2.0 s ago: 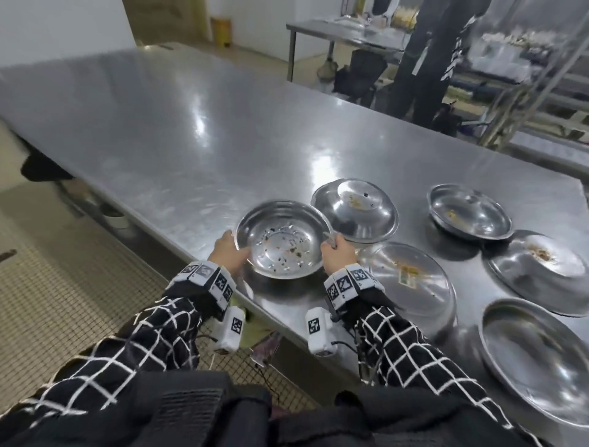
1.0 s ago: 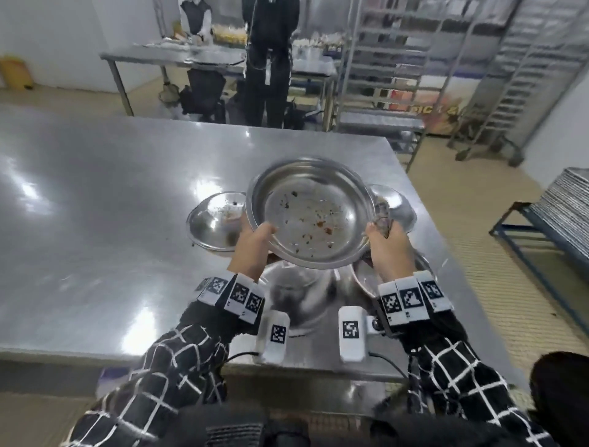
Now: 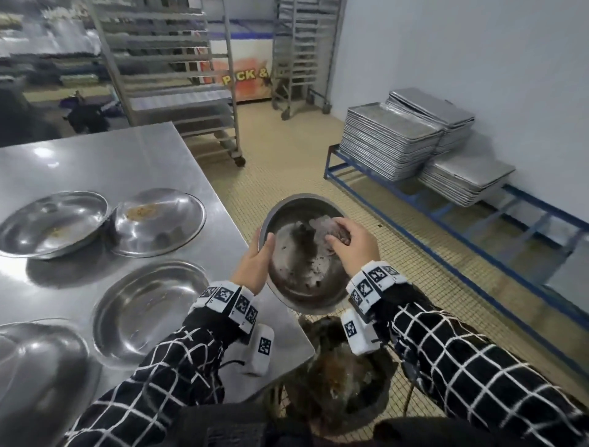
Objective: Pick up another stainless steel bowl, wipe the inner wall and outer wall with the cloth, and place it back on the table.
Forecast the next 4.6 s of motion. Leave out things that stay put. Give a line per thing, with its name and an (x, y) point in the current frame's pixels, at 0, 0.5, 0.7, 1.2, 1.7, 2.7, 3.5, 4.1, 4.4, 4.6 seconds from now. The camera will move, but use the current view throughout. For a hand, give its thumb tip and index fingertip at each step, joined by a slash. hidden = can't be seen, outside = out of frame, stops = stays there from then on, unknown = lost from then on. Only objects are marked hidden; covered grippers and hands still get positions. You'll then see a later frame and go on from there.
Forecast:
small stainless steel bowl: (304, 253) (333, 238) (338, 230) (366, 210) (381, 205) (373, 190) (377, 184) (366, 221) (362, 209) (356, 193)
gray-brown cloth: (327, 229) (306, 249) (320, 242) (363, 218) (366, 243) (371, 232) (358, 215) (403, 201) (410, 205) (407, 201)
left hand: (280, 227)/(265, 222) (307, 211)/(298, 202) (312, 207)/(303, 196) (339, 196)/(340, 177) (353, 199)/(358, 176) (346, 187)/(343, 165) (345, 172)/(344, 164) (340, 196)/(347, 196) (339, 203)/(327, 194) (340, 204)/(334, 205)
right hand: (327, 237)/(334, 220) (314, 262)/(303, 246) (335, 242)/(325, 225) (370, 231)/(363, 218) (369, 240)/(360, 234) (373, 227)/(364, 223) (356, 231)/(346, 217) (393, 209)/(403, 195) (400, 212)/(406, 208) (397, 207)/(401, 205)

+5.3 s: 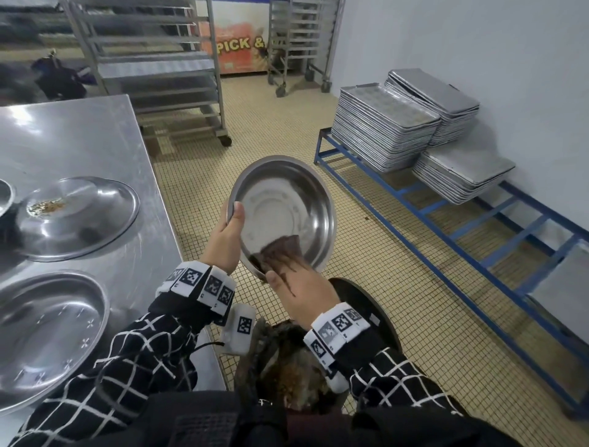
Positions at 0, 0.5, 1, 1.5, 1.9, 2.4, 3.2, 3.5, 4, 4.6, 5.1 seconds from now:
small stainless steel bowl: (282, 218) (293, 212) (301, 235) (302, 212) (280, 212) (285, 210) (299, 227) (306, 241) (293, 189) (290, 220) (288, 222)
gray-brown cloth: (279, 253) (301, 242) (357, 209) (369, 224) (346, 237) (266, 247) (350, 200) (362, 212) (359, 213) (274, 252) (272, 265)
left hand: (243, 203)/(251, 201) (257, 193)/(256, 179) (262, 207)/(276, 212) (276, 234)/(246, 192) (243, 219)/(224, 192) (244, 195)/(246, 179) (262, 203)/(271, 192) (265, 211)/(275, 207) (269, 216)/(259, 199) (249, 208)/(250, 200) (249, 201)/(244, 193)
right hand: (269, 272)/(267, 256) (282, 265)/(284, 247) (343, 214)/(360, 200) (354, 221)/(356, 231) (342, 239)/(339, 242) (259, 280)/(261, 251) (328, 222)/(346, 196) (349, 212)/(355, 221) (345, 211)/(341, 221) (269, 261)/(269, 247) (270, 270)/(261, 264)

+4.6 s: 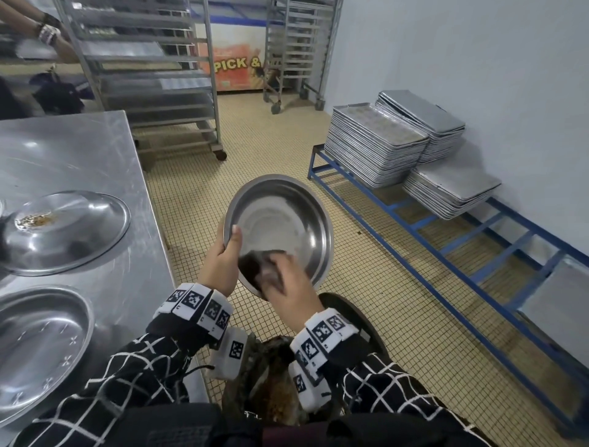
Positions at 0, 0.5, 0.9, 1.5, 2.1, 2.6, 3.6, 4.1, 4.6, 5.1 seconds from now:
small stainless steel bowl: (278, 236) (276, 238) (274, 244) (286, 269) (301, 253) (294, 234) (296, 253) (298, 222) (302, 253) (309, 220)
gray-brown cloth: (261, 267) (259, 280) (295, 267) (331, 235) (365, 238) (352, 248) (357, 239) (351, 243) (364, 245) (370, 244)
left hand: (238, 225)/(239, 216) (237, 218)/(233, 209) (237, 219)/(240, 207) (244, 235)/(262, 249) (259, 240)/(263, 239) (257, 237)/(274, 247) (248, 232)/(261, 235) (275, 239)/(284, 250) (260, 225)/(275, 237) (291, 258)/(298, 268)
right hand: (257, 277)/(257, 263) (257, 286)/(249, 280) (286, 287)/(281, 270) (325, 237)/(328, 238) (354, 236)/(357, 240) (346, 243)/(350, 244) (345, 239)/(345, 239) (340, 241)/(347, 242) (355, 243)/(357, 241) (357, 241)/(364, 240)

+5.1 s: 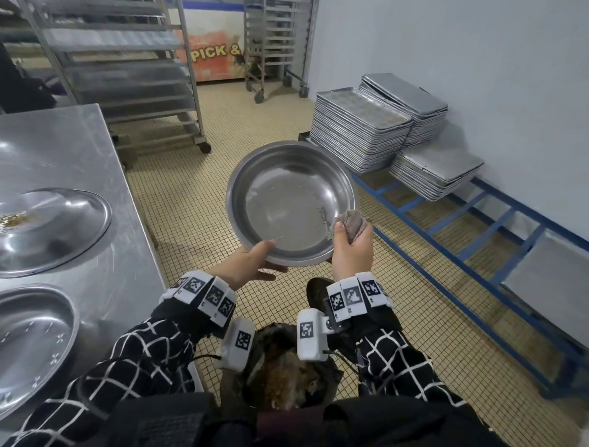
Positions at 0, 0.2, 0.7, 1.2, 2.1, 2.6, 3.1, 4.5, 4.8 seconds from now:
small stainless steel bowl: (292, 204) (293, 211) (271, 237) (262, 243) (272, 218) (263, 209) (269, 214) (278, 252) (270, 246)
gray-brown cloth: (352, 224) (355, 222) (340, 226) (293, 248) (286, 231) (294, 225) (312, 197) (318, 224) (297, 205)
left hand: (275, 242)/(283, 251) (266, 230)/(258, 226) (228, 221)/(236, 224) (229, 233)/(221, 225) (229, 193)/(242, 199) (218, 186)/(233, 193) (222, 188)/(238, 194) (252, 213)/(255, 232) (261, 210)/(259, 230)
right hand: (340, 222)/(346, 220) (343, 220)/(347, 218) (328, 233)/(326, 230) (288, 254)/(293, 247) (271, 252)/(276, 219) (284, 243)/(295, 212) (308, 209)/(322, 188) (318, 233)/(323, 210) (283, 222)/(288, 200)

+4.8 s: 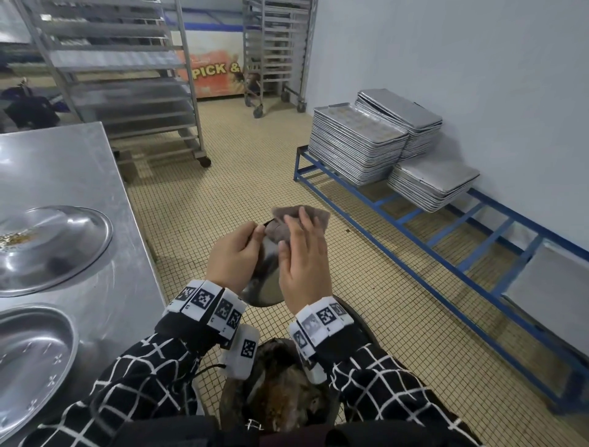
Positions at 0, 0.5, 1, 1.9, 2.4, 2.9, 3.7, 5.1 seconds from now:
small stainless steel bowl: (271, 263) (283, 271) (283, 293) (268, 275) (275, 278) (279, 278) (288, 295) (295, 278)
gray-brown cloth: (296, 222) (343, 252) (317, 237) (287, 231) (319, 253) (326, 247) (301, 244) (342, 255)
left hand: (261, 227)/(260, 248) (241, 236)/(250, 244) (261, 245)/(264, 263) (260, 230)/(264, 251) (245, 233)/(254, 250) (250, 235)/(253, 254) (274, 249)/(278, 264) (262, 240)/(274, 251)
right hand: (283, 239)/(288, 217) (340, 249)/(332, 253) (314, 241)/(318, 232) (279, 252)/(280, 229) (318, 254)/(317, 238) (326, 255)/(323, 249) (306, 243)/(304, 234) (346, 264)/(345, 252)

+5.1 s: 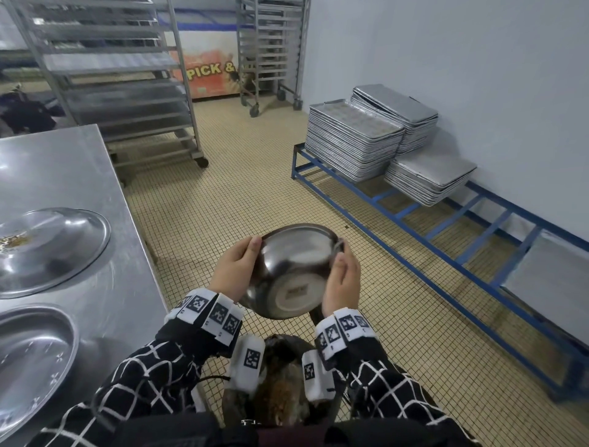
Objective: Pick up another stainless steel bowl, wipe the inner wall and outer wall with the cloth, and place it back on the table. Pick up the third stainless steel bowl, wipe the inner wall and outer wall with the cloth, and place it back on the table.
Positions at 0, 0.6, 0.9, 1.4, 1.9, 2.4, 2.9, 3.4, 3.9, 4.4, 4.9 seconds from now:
small stainless steel bowl: (291, 271) (301, 287) (295, 300) (294, 267) (287, 275) (294, 288) (184, 328) outside hidden hidden outside
gray-brown cloth: (338, 248) (314, 251) (302, 253) (332, 231) (316, 237) (338, 305) (259, 366) outside hidden hidden hidden
left hand: (257, 235)/(269, 245) (269, 257)/(274, 257) (285, 261)/(287, 276) (267, 237)/(276, 244) (275, 240)/(280, 256) (254, 286)/(256, 283) (111, 362)/(108, 335) unknown
right hand: (341, 257)/(340, 245) (338, 247)/(334, 252) (303, 255)/(303, 252) (330, 246)/(329, 236) (308, 252)/(311, 234) (331, 278)/(320, 275) (246, 321)/(246, 311) outside outside outside outside

